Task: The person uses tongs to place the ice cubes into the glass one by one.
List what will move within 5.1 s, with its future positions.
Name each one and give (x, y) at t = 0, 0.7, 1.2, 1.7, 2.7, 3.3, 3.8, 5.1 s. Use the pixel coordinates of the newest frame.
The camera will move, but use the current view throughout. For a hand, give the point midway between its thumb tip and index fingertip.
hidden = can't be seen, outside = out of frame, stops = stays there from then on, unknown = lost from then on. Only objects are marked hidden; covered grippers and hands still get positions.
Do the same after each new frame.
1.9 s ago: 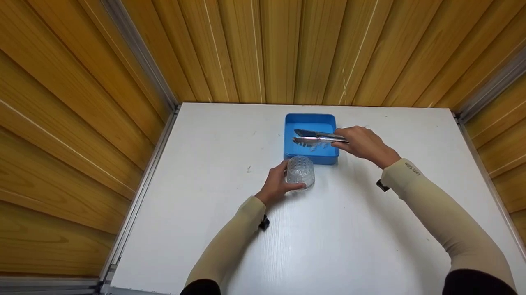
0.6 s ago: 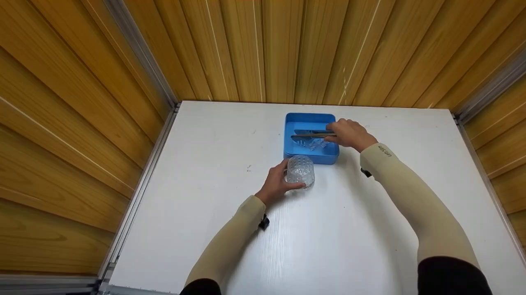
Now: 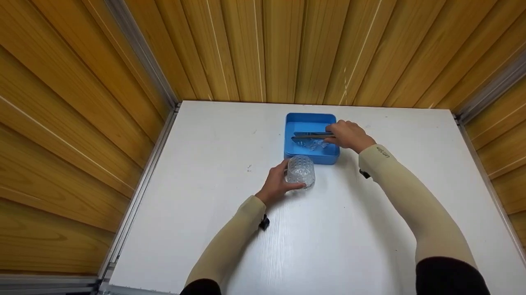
metal tongs: (316, 136) (313, 138) (313, 138) (314, 137) (322, 130) (322, 138) (321, 144) (321, 153)
clear ice cube: (302, 142) (303, 142) (303, 142) (303, 142) (308, 131) (305, 140) (303, 147) (302, 159)
right hand: (330, 142) (328, 143) (328, 144) (329, 144) (338, 137) (337, 144) (339, 153) (337, 162)

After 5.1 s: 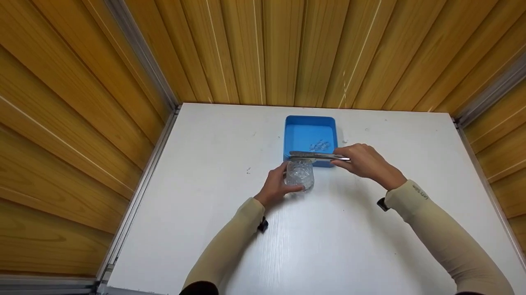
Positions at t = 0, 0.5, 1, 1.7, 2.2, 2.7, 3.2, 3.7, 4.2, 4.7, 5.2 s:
metal tongs: (320, 157) (319, 156) (323, 147) (325, 141) (326, 145) (326, 144) (326, 143) (327, 142) (329, 137) (330, 134) (328, 139)
right hand: (336, 166) (337, 165) (340, 156) (339, 146) (341, 149) (342, 149) (342, 149) (344, 149) (345, 144) (346, 142) (344, 148)

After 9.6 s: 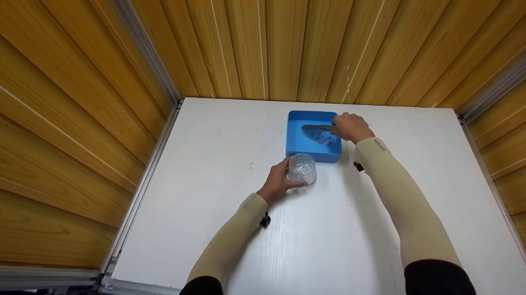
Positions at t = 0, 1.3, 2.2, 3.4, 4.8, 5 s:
metal tongs: (321, 128) (321, 127) (323, 123) (320, 145) (320, 152) (322, 149)
clear ice cube: (313, 134) (312, 133) (311, 126) (303, 147) hidden hidden
right hand: (336, 134) (337, 134) (339, 131) (338, 155) stops

